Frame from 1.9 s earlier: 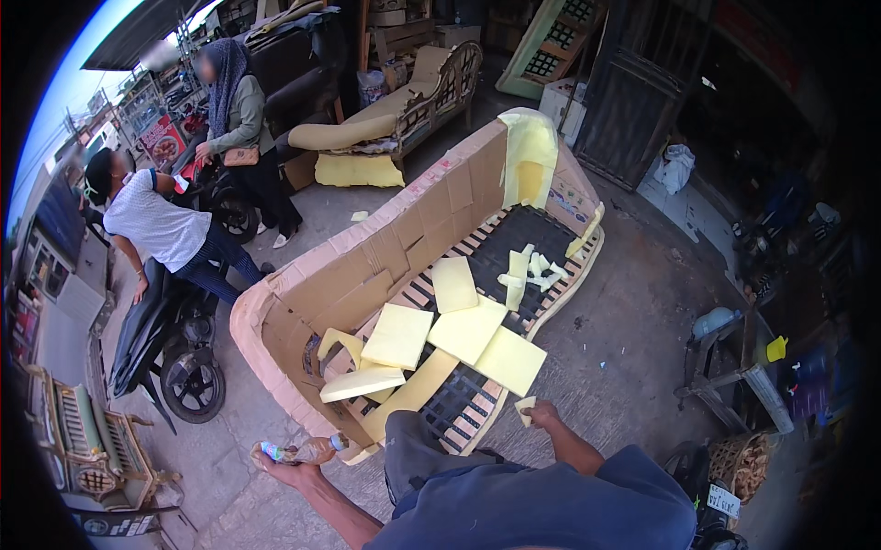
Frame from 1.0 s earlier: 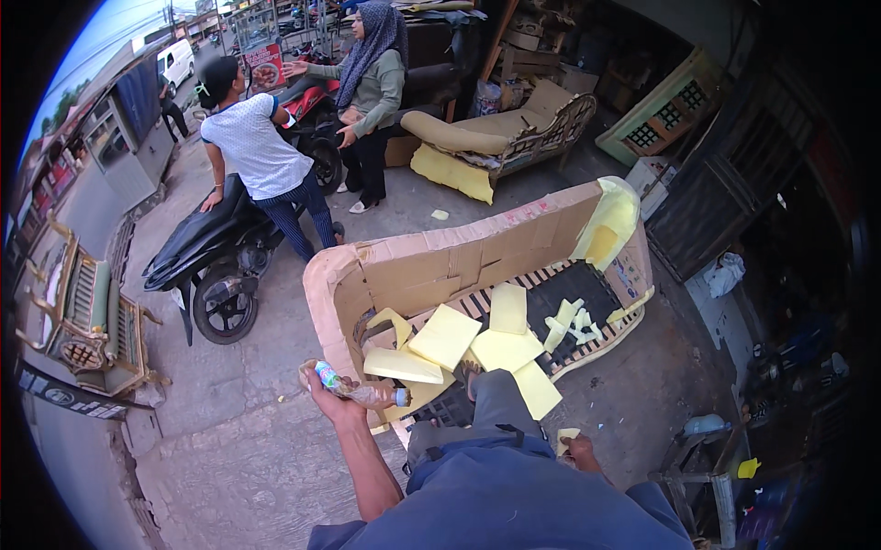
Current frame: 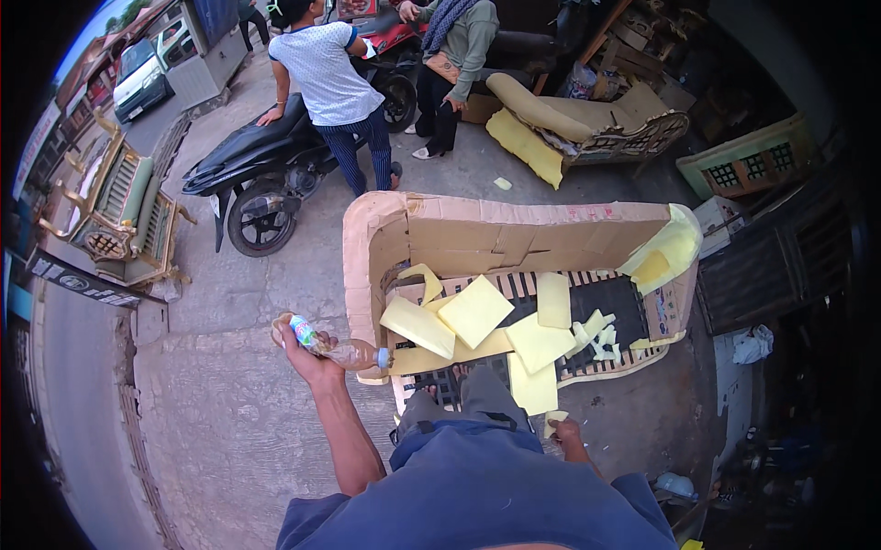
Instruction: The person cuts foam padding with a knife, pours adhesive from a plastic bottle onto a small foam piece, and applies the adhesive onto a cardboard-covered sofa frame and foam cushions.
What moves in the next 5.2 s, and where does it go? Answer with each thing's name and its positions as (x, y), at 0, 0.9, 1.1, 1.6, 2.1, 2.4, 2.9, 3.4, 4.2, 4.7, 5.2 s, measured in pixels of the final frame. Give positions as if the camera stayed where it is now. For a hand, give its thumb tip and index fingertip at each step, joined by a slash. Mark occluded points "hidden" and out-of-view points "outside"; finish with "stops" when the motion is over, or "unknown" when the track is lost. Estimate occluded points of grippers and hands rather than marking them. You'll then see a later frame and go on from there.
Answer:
plastic bottle of amber adhesive: (332, 348) (379, 353) (374, 370) (376, 359) (371, 360) (370, 355) (369, 342) (360, 337) (342, 325) (336, 330) (333, 330)
small foam applicator piece: (555, 422) (431, 286) (431, 283) (433, 293) (409, 337) (488, 295) (442, 232) (411, 203) (373, 220) (363, 251) (371, 309)
curved foam offcut: (423, 276) (420, 271) (419, 270) (417, 299) (383, 325) (481, 272) (502, 279) stops
large square yellow foam pad: (417, 326) (417, 326) (417, 326) (417, 326) (400, 313) (460, 313) (452, 305) stops
left hand: (277, 321)/(292, 317) (346, 346)/(360, 344) (340, 371)/(348, 358) (342, 351)/(360, 350) (337, 355)/(352, 351) (337, 349)/(350, 345) (338, 337)/(349, 331) (327, 333)/(336, 326) (312, 327)/(322, 318) (306, 338)/(312, 329) (301, 339)/(310, 330)
right hand: (546, 416)/(550, 416) (428, 290)/(434, 282) (419, 289)/(421, 284) (430, 304)/(424, 297) (417, 338)/(411, 331) (492, 301)/(491, 291) (445, 231)/(441, 220) (418, 205)/(411, 202) (379, 210)/(374, 209) (371, 244)/(360, 245) (376, 311)/(371, 309)

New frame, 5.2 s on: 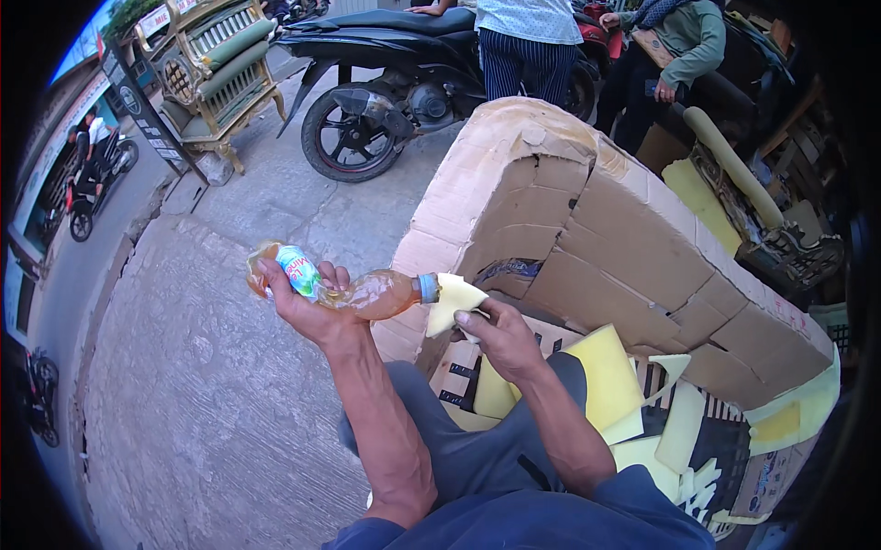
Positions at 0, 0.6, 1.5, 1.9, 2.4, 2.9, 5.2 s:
plastic bottle of amber adhesive: (341, 291) (355, 281) (339, 304) (352, 294) (354, 297) (389, 272) (356, 302)
small foam applicator piece: (452, 301) (502, 283) (580, 226) (558, 273) (510, 347) (513, 341) (521, 165)
left hand: (257, 262)/(290, 259) (275, 250)/(294, 246) (270, 261)/(305, 261) (278, 254)/(318, 259) (280, 263)/(314, 265) (312, 243)/(334, 240) (284, 252)/(317, 249)
right hand: (462, 310)/(451, 302) (513, 281)/(500, 270) (589, 240)/(590, 219) (565, 279)/(566, 267) (512, 348)/(510, 347) (513, 342)/(512, 340) (541, 175)/(533, 149)

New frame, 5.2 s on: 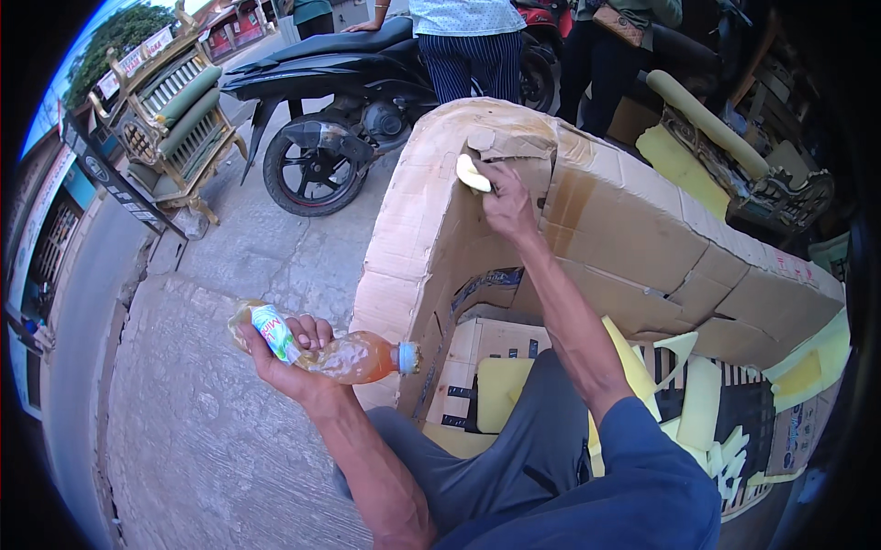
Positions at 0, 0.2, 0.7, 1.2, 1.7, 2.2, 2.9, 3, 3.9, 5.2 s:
plastic bottle of amber adhesive: (319, 359) (328, 358) (333, 354) (323, 358) (329, 343) (309, 361) (327, 364) (317, 373) (308, 374) (324, 363)
small foam applicator piece: (472, 173) (477, 176) (457, 252) (472, 313) (444, 349) (456, 300) (460, 306) (462, 329) (541, 266) (449, 334)
left hand: (239, 323)/(270, 313) (249, 321)/(284, 315) (251, 321)/(288, 318) (240, 331)/(276, 324) (252, 319)/(279, 314) (229, 335)/(262, 325) (249, 323)/(285, 321) (236, 332)/(277, 340) (220, 349)/(252, 332) (233, 339)/(268, 328)
right hand: (496, 180)/(482, 154) (501, 192)/(478, 163) (478, 255)/(456, 240) (475, 327)/(470, 311) (457, 345)/(441, 337) (473, 299)/(459, 277) (467, 312)/(462, 296) (470, 335)/(467, 327) (541, 271)/(547, 266) (464, 332)/(448, 323)

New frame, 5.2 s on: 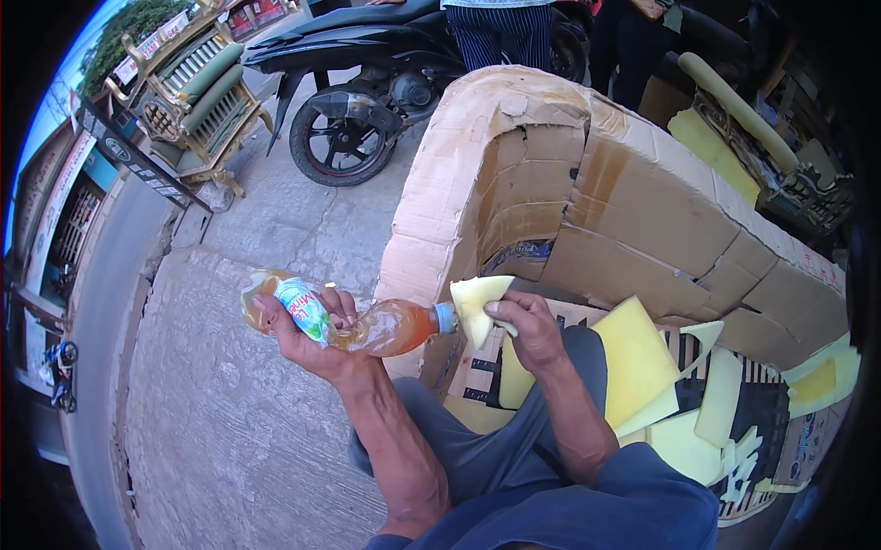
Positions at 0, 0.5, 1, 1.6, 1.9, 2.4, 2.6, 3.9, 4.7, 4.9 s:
plastic bottle of amber adhesive: (348, 327) (324, 335) (336, 332) (337, 330) (326, 330) (325, 340) (335, 335) (335, 338) (338, 335) (341, 323)
small foam applicator piece: (478, 302) (573, 211) (585, 183) (469, 294) (485, 286) (539, 155) (527, 148) (484, 127) (487, 187) (484, 247)
left hand: (254, 301)/(291, 290) (242, 316)/(277, 302) (246, 308)/(288, 297) (245, 311)/(282, 303) (239, 326)/(271, 315) (244, 318)/(279, 308) (253, 308)/(287, 298) (253, 310)/(288, 298) (254, 309)/(292, 299) (254, 299)/(298, 294)
right hand: (494, 301)/(477, 292) (575, 218)/(580, 206) (568, 195)/(577, 183) (484, 297)/(468, 288) (499, 288)/(486, 272) (546, 170)/(550, 149) (555, 145)/(556, 123) (494, 129)/(488, 113) (502, 205)/(499, 177) (491, 261)/(490, 244)

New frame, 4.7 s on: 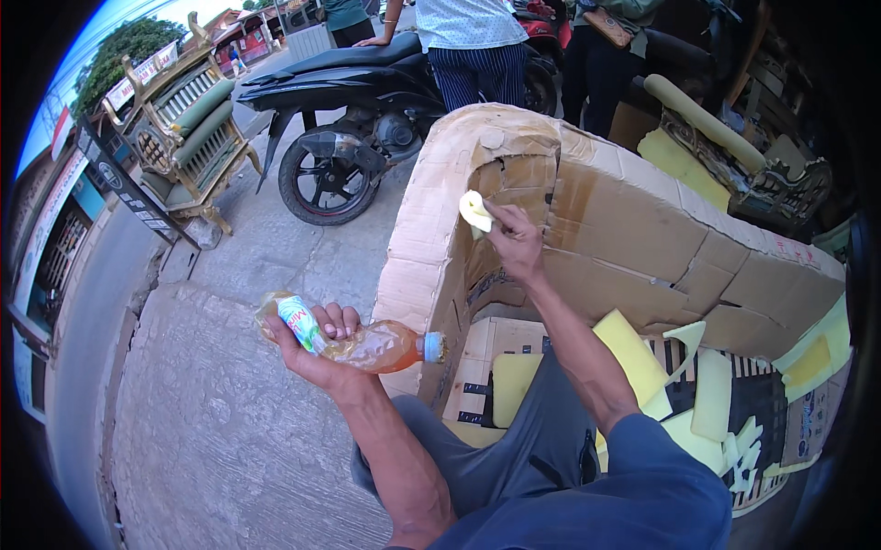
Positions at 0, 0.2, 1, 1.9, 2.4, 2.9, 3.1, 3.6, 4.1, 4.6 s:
plastic bottle of amber adhesive: (344, 346) (347, 336) (387, 328) (351, 354) (354, 356) (358, 359) (369, 354) (370, 356) (371, 343) (346, 361)
small foam applicator piece: (475, 212) (474, 270) (479, 341) (518, 318) (544, 251) (513, 314) (516, 314) (570, 230) (471, 337) (476, 338)
left hand: (263, 321)/(301, 312) (264, 311)/(307, 307) (311, 287)/(339, 288) (278, 306)/(322, 317) (273, 310)/(322, 324) (279, 311)/(323, 312) (289, 308)/(333, 302) (285, 309)/(334, 307) (281, 314)/(329, 313) (257, 325)/(312, 327)
right hand: (489, 228)/(486, 203) (481, 283)/(479, 267) (490, 340)/(474, 334) (521, 315)/(519, 318) (547, 250)/(548, 252) (514, 310)/(512, 313) (516, 311)/(516, 312) (574, 237)/(574, 227) (481, 344)/(465, 330) (480, 335)/(477, 338)

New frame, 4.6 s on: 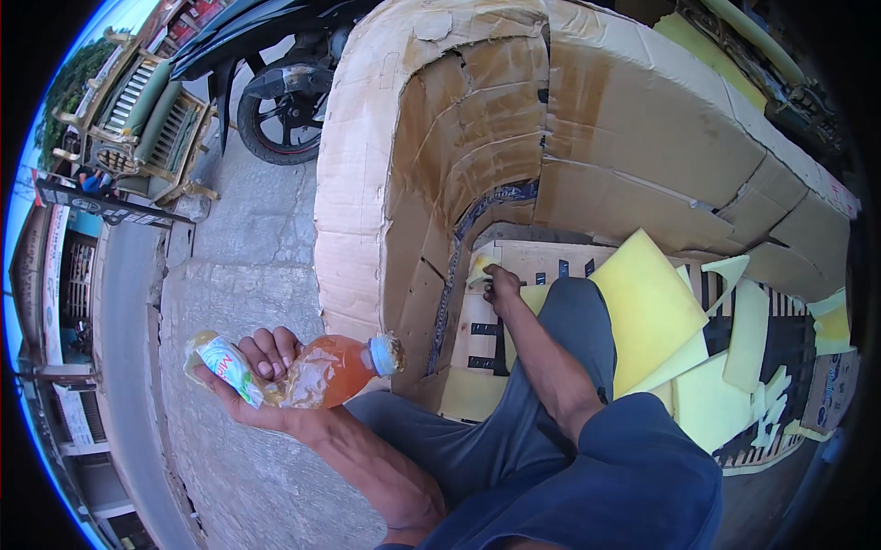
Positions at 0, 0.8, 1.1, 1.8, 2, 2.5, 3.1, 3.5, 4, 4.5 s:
plastic bottle of amber adhesive: (292, 381) (315, 367) (302, 369) (284, 377) (292, 380) (299, 369) (312, 376) (312, 372) (310, 376) (305, 379)
small foam applicator piece: (482, 268) (475, 225) (462, 286) (495, 246) (486, 248) (504, 227) (487, 215) (503, 236) (525, 195) (506, 226)
left hand: (193, 371)/(239, 362) (215, 347)/(252, 328) (203, 361)/(241, 343) (205, 367)/(236, 364) (206, 365)/(240, 364) (205, 356)/(246, 353) (209, 353)/(258, 352) (213, 353)/(256, 347) (210, 359)/(242, 340) (206, 369)/(245, 356)
right hand: (486, 264)/(484, 267) (488, 228)/(478, 219) (485, 286)/(469, 274) (498, 243)/(497, 245) (484, 245)/(486, 246) (507, 225)/(508, 227) (491, 220)/(490, 221) (502, 225)/(504, 229) (526, 199)/(526, 194) (510, 217)/(511, 219)

